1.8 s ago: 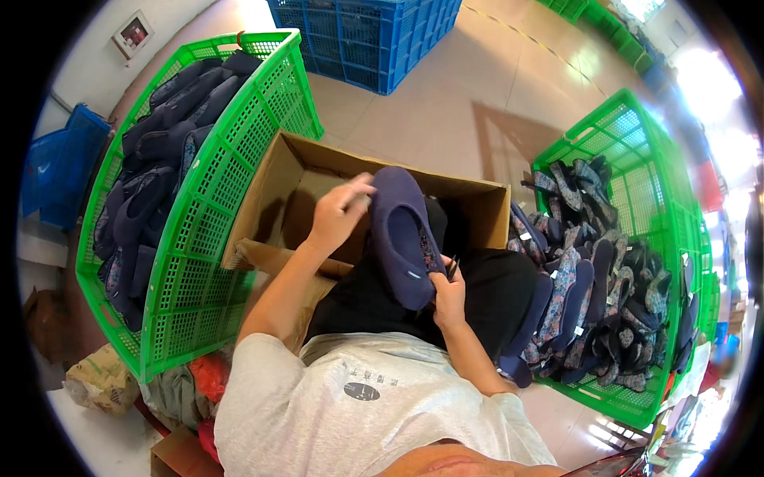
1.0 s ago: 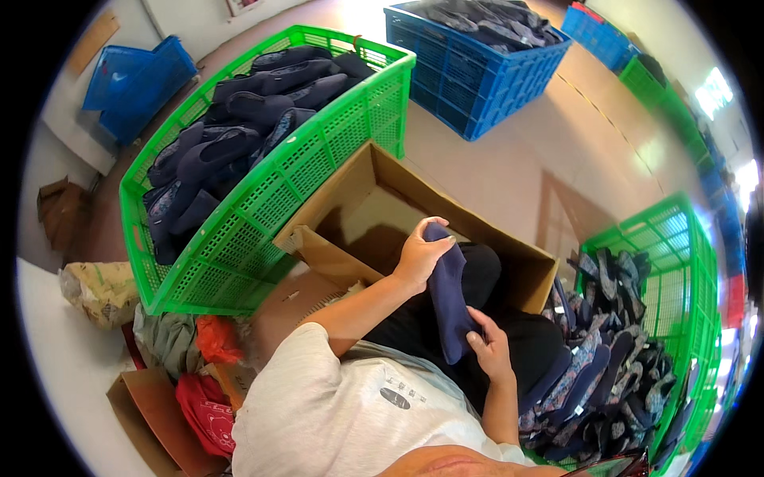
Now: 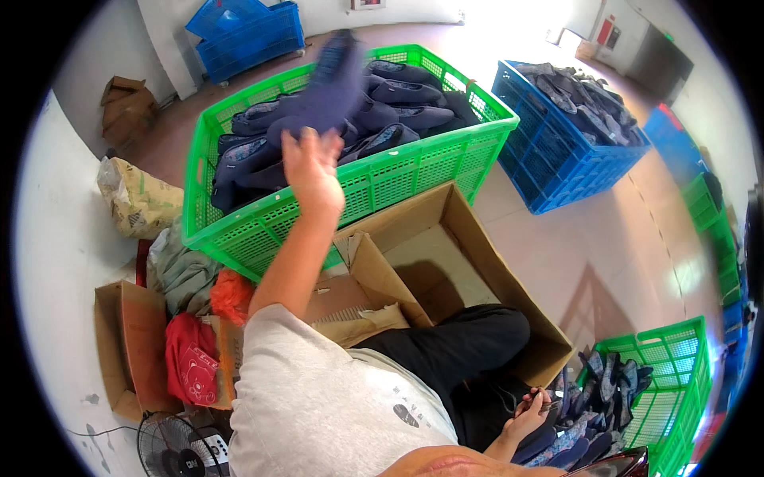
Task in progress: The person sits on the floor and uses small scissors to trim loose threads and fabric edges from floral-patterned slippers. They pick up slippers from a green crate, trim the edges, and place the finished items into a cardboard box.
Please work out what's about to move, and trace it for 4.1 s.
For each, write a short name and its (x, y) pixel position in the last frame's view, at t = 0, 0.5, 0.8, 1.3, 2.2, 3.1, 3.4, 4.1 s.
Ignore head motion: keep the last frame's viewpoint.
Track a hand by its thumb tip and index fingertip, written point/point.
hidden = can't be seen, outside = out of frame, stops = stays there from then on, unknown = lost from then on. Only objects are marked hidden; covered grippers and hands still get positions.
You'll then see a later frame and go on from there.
navy slipper: (331, 89) (366, 106) hidden hidden hidden hidden hidden hidden
navy slipper with floral lining: (561, 454) (561, 454) (561, 454) (556, 457) (569, 375) (454, 363) (452, 362) (464, 363)
small black thread scissors: (532, 402) (532, 406) (532, 418) outside (553, 434) (468, 394) (468, 392) (498, 389)
left hand: (309, 132)/(298, 125) (367, 183)/(350, 171) (474, 310)/(476, 277) (484, 350)/(491, 346) (486, 327)/(490, 330) (492, 342)/(498, 341) stops
right hand: (543, 394)/(542, 389) (535, 393)/(535, 388) (537, 421)/(541, 412) outside/(532, 476) (548, 428)/(556, 427) (459, 387)/(464, 384) (458, 386)/(463, 383) (493, 388)/(502, 381)

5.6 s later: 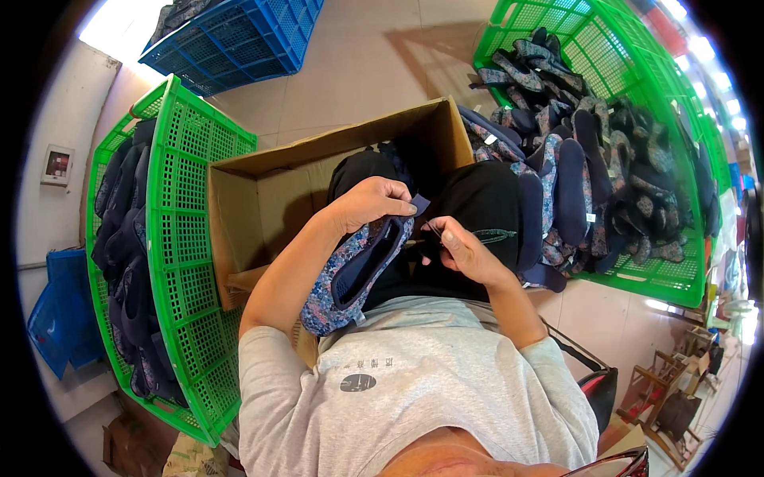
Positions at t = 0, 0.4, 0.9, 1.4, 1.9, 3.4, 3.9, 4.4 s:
navy slipper with floral lining: (358, 270) (358, 271) (359, 272) (359, 272) (360, 271) (376, 260) stops
small black thread scissors: (430, 236) (418, 233) (417, 229) (416, 229) (422, 219) (405, 218) stops
left hand: (411, 212)/(404, 215) (418, 207)/(412, 212) (420, 207)/(417, 213) (420, 208)/(417, 213) (419, 185)/(416, 191) (375, 222)/(371, 219) stops
right hand: (444, 230)/(429, 231) (423, 230)/(423, 236) (419, 226)/(422, 231) (420, 225)/(422, 230) (427, 218)/(427, 226) (403, 223)/(396, 218) (402, 223)/(397, 221) (407, 209)/(400, 209)

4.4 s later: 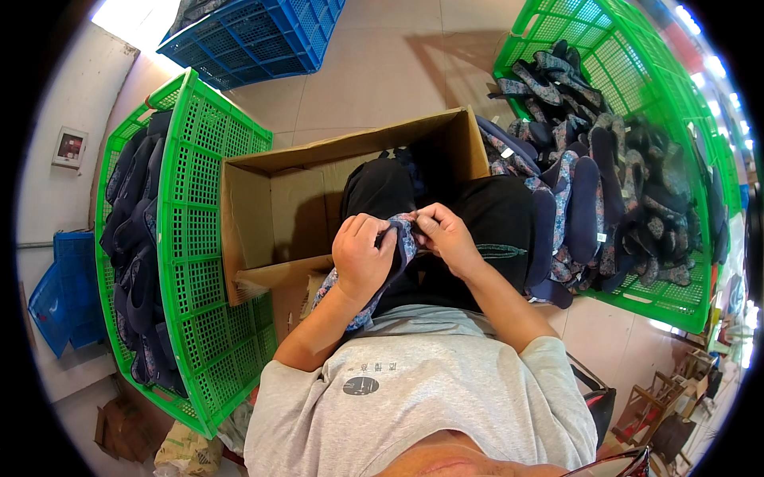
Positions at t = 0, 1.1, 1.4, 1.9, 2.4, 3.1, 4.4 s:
navy slipper with floral lining: (389, 267) (391, 256) (390, 254) (388, 260) (384, 286) (363, 275) (350, 223)
small black thread scissors: (419, 227) (430, 179) (431, 175) (429, 202) (417, 226) (409, 216) (437, 218)
left hand: (391, 231)/(384, 231) (402, 197)/(407, 174) (393, 192)/(403, 159) (381, 209)/(397, 187) (387, 256)/(391, 255) (341, 238)/(357, 238) (281, 216)/(291, 209)
right hand: (421, 220)/(413, 220) (430, 203)/(429, 166) (423, 196)/(431, 162) (426, 212)/(418, 198) (418, 246)/(401, 243) (392, 235)/(386, 224) (413, 226)/(416, 226)

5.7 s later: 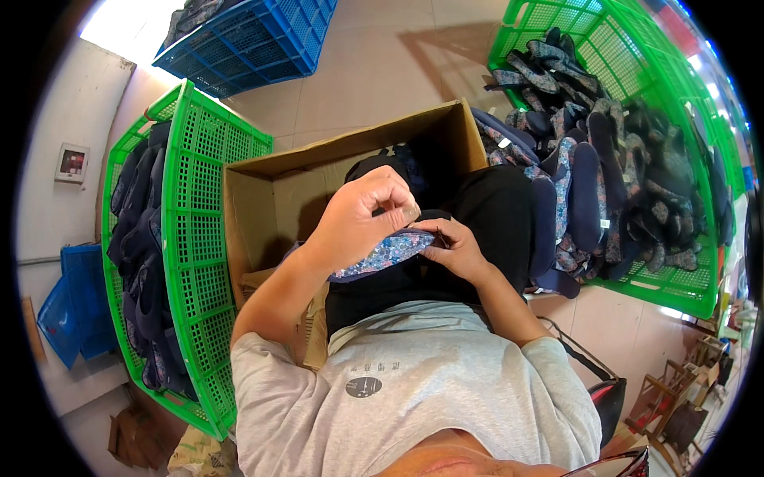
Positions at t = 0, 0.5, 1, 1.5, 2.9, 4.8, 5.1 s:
navy slipper with floral lining: (372, 255) (385, 250) (392, 255) (396, 254) (375, 233) (380, 210) (447, 185)
small black thread scissors: (437, 236) (444, 220) (433, 222) (434, 224) (447, 226) (475, 202) (543, 198)
left hand: (412, 211)/(405, 214) (387, 177)/(388, 180) (398, 181)/(399, 183) (405, 184)/(405, 185) (400, 149)/(405, 144) (421, 250)/(443, 230) (453, 222)/(446, 191)
right hand: (420, 252)/(414, 229) (438, 238)/(427, 203) (434, 238)/(427, 219) (432, 236)/(426, 222) (429, 239)/(426, 217) (472, 202)/(450, 203) (513, 203)/(519, 177)

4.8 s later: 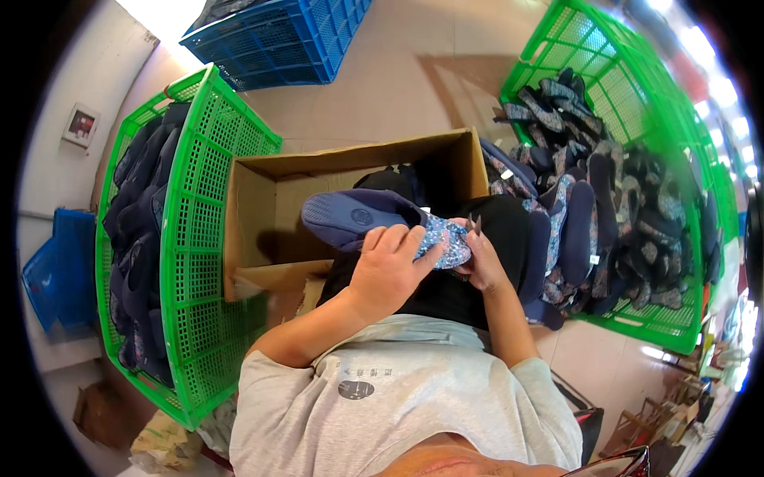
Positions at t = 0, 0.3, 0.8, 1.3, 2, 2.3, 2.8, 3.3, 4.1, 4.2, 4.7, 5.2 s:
navy slipper with floral lining: (384, 222) (450, 206) (466, 217) (397, 242) (384, 226) (382, 212) (387, 209) (381, 212) (378, 214) (378, 220) (386, 221) (378, 216)
small black thread scissors: (474, 225) (538, 227) (521, 243) (463, 219) (390, 191) (402, 174) (412, 170) (408, 185) (408, 197) (433, 194) (417, 212) (411, 214)
left hand: (420, 263)/(443, 247) (452, 241)/(449, 211) (466, 216)/(466, 202) (384, 249)/(378, 250) (358, 217)/(353, 214) (371, 228)/(365, 224) (382, 223)/(373, 218) (375, 232)/(365, 228) (376, 231)/(372, 206) (373, 230)/(370, 206) (372, 223)/(374, 203) (361, 198)/(359, 183)
right hand: (471, 225)/(450, 224) (509, 230)/(518, 206) (491, 252)/(500, 224) (403, 286)/(399, 262) (371, 216)/(375, 210) (379, 191)/(383, 190) (387, 185)/(393, 184) (382, 193)/(390, 190) (392, 206)/(392, 205) (407, 204)/(406, 200) (414, 228)/(406, 201) (409, 232)/(398, 204)

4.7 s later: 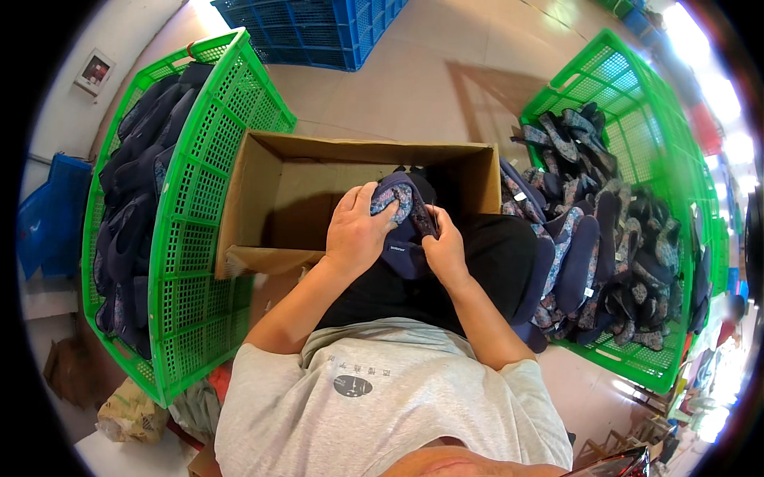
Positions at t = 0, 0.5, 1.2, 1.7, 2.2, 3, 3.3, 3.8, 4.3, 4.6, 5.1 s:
navy slipper with floral lining: (403, 224) (394, 217) (398, 223) (399, 223) (396, 223) (392, 216) (387, 218) (387, 223) (389, 246) (383, 247) (388, 251)
small black thread scissors: (434, 221) (428, 221) (434, 226) (433, 223) (432, 219) (421, 220) (419, 222) (444, 239) (447, 252) (432, 249) (463, 249)
left hand: (390, 225)/(396, 205) (380, 196)/(381, 180) (394, 194)/(386, 181) (389, 191)/(387, 181) (381, 197)/(387, 182) (375, 180)/(373, 180) (368, 189)/(367, 189) (335, 185)/(330, 163) (351, 190)/(357, 166) (342, 185)/(341, 180) (330, 190)/(336, 187)

